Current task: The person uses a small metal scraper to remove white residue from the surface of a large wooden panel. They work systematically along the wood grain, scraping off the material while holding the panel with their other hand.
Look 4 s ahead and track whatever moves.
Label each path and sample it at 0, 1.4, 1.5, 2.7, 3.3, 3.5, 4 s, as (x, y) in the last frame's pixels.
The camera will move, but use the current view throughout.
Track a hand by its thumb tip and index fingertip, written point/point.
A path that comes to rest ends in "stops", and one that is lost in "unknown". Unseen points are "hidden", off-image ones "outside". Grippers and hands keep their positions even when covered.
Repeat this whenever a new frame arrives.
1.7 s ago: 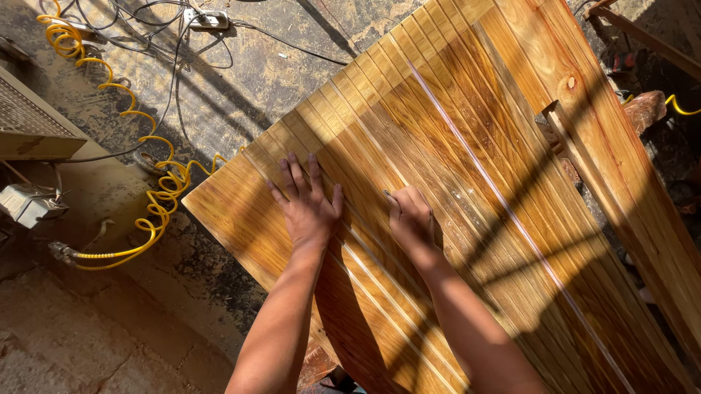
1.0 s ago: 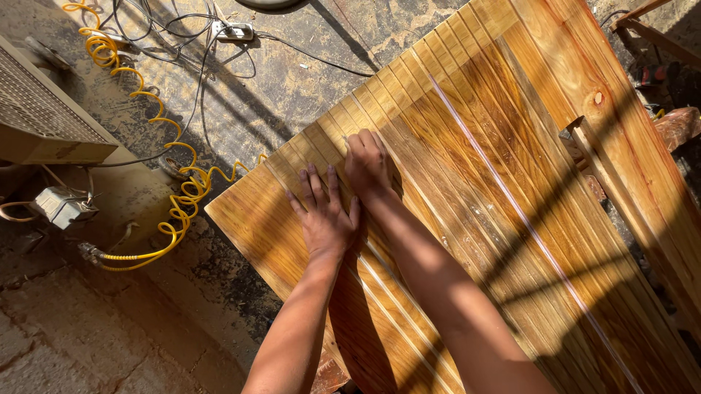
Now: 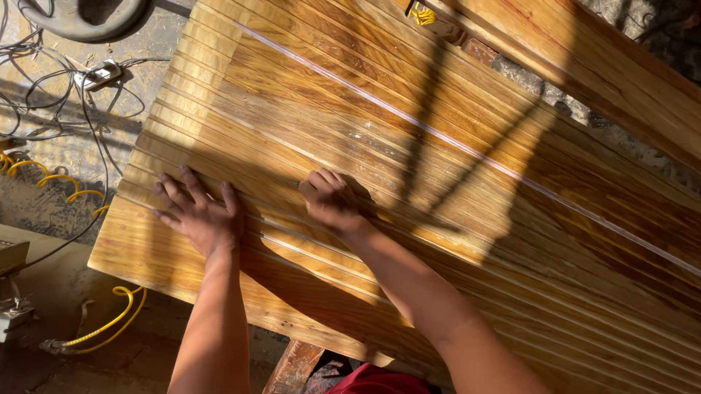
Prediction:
small metal scraper: hidden (454, 249) (454, 249) (587, 278) (577, 278) (617, 293) hidden
left hand: (228, 181)/(182, 164) (301, 188)/(280, 165) (324, 200)/(308, 176) (607, 287)/(615, 284) (607, 289)/(608, 288) (631, 303)/(638, 301) (630, 308)/(640, 305)
right hand: (329, 187)/(332, 191) (556, 292)/(586, 301) (554, 293)/(585, 302) (659, 331)/(683, 337) (657, 330)/(683, 337) (661, 329)/(687, 336) (660, 331)/(688, 339)

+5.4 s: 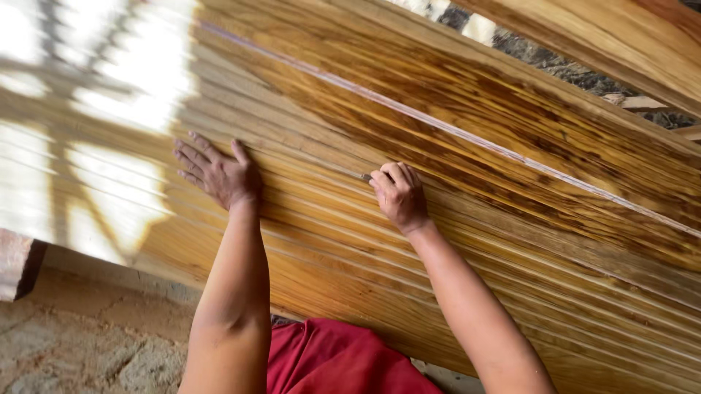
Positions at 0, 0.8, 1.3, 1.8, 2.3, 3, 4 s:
small metal scraper: (369, 178) (392, 188) (380, 183) (372, 179) (394, 194) (361, 175) (425, 200)
right hand: (375, 184)/(377, 178) (385, 178)/(386, 182) (372, 172)/(372, 177) (367, 173)/(367, 178) (386, 186)/(389, 194) (380, 178)/(376, 180) (430, 196)/(427, 198)

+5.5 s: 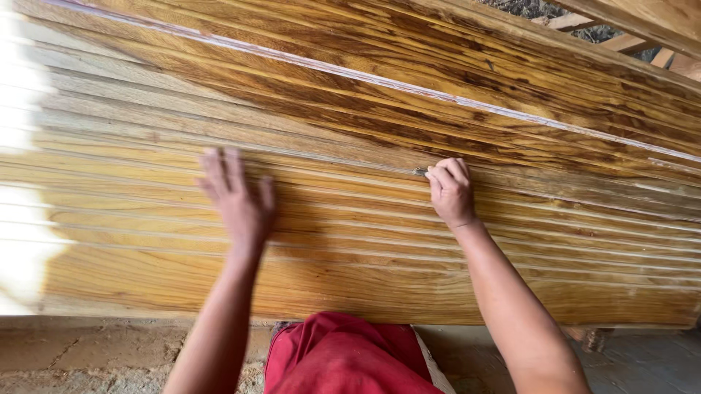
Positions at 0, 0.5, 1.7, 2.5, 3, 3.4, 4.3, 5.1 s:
small metal scraper: (424, 172) (429, 175) (345, 156) (451, 182) (458, 184) (447, 175) (389, 167) (477, 178)
left hand: (261, 169)/(225, 142) (335, 172)/(311, 141) (337, 169)/(312, 139) (337, 172)/(313, 141) (338, 176)/(313, 144) (339, 175)/(316, 142) (339, 174)/(315, 143) (466, 191)/(468, 168)
right hand: (419, 166)/(420, 172) (426, 169)/(426, 170) (367, 159)/(363, 162) (448, 177)/(446, 183) (453, 180)/(453, 182) (448, 171)/(448, 177) (399, 167)/(398, 170) (518, 216)/(551, 217)

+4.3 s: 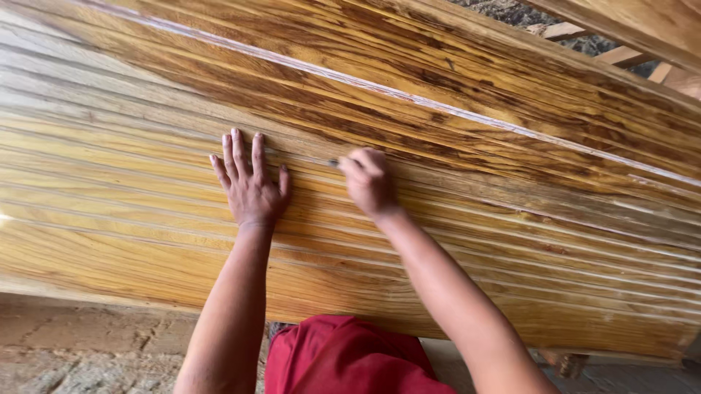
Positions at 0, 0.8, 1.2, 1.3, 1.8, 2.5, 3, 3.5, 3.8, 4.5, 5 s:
small metal scraper: (335, 163) (432, 181) (455, 188) (445, 189) (426, 189) (415, 186) (435, 187) (483, 198) (431, 178) (429, 189) (445, 192)
left hand: (282, 167)/(255, 132) (419, 195)/(421, 170) (448, 195)/(452, 184) (439, 191)/(445, 184) (417, 192)/(427, 187) (399, 191)/(408, 188) (423, 194)/(435, 189) (468, 201)/(483, 194) (422, 182)/(431, 181) (420, 185)/(420, 183) (437, 187)/(437, 185)
right hand: (346, 163)/(345, 167) (481, 227)/(516, 230) stops

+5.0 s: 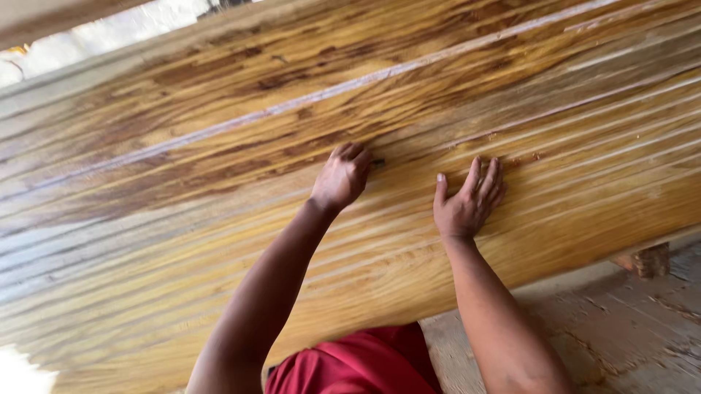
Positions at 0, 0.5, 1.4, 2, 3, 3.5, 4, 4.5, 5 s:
small metal scraper: (376, 162) (362, 169) (376, 166) (355, 170) (364, 168) (389, 160) (453, 133) (506, 132) (506, 118)
left hand: (365, 162)/(364, 160) (358, 172)/(356, 167) (367, 166)/(369, 163) (352, 174)/(358, 172) (370, 166)/(373, 161) (392, 162)/(394, 157) (447, 146)/(452, 139) (495, 135)/(500, 128) (493, 127)/(496, 123)
right hand: (442, 170)/(481, 151) (441, 173)/(480, 155) (444, 170)/(483, 152) (444, 174)/(483, 155) (444, 170)/(483, 151) (446, 174)/(485, 156) (446, 174)/(485, 155) (514, 150)/(552, 128) (524, 132)/(562, 108)

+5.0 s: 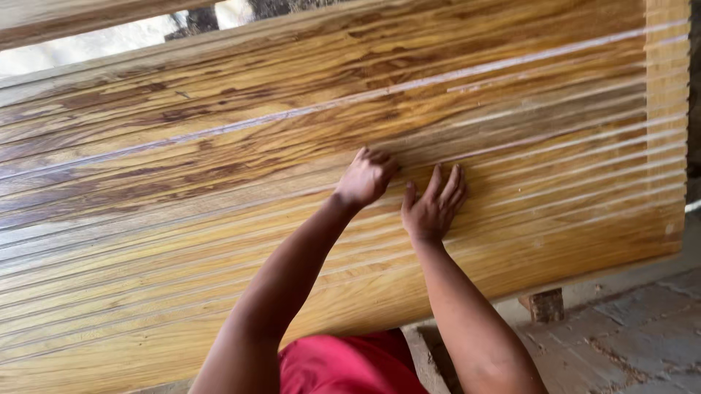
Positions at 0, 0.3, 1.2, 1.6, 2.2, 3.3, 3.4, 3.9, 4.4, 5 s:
small metal scraper: (396, 167) (374, 170) (341, 188) (413, 162) (369, 182) (311, 195) (355, 185) (353, 180) (373, 177) (372, 174)
left hand: (384, 174)/(388, 170) (375, 181)/(380, 174) (352, 184)/(352, 183) (411, 178)/(409, 161) (214, 230)/(175, 245) (215, 230)/(174, 244) (213, 231)/(173, 245) (215, 228)/(175, 242) (221, 228)/(181, 243) (239, 220)/(200, 236)
right hand: (412, 181)/(441, 164) (413, 183)/(443, 166) (417, 183)/(442, 165) (414, 184)/(439, 168) (379, 185)/(375, 175) (328, 187)/(323, 190) (364, 181)/(358, 182) (372, 174)/(366, 176) (393, 168)/(391, 173) (387, 166)/(385, 169)

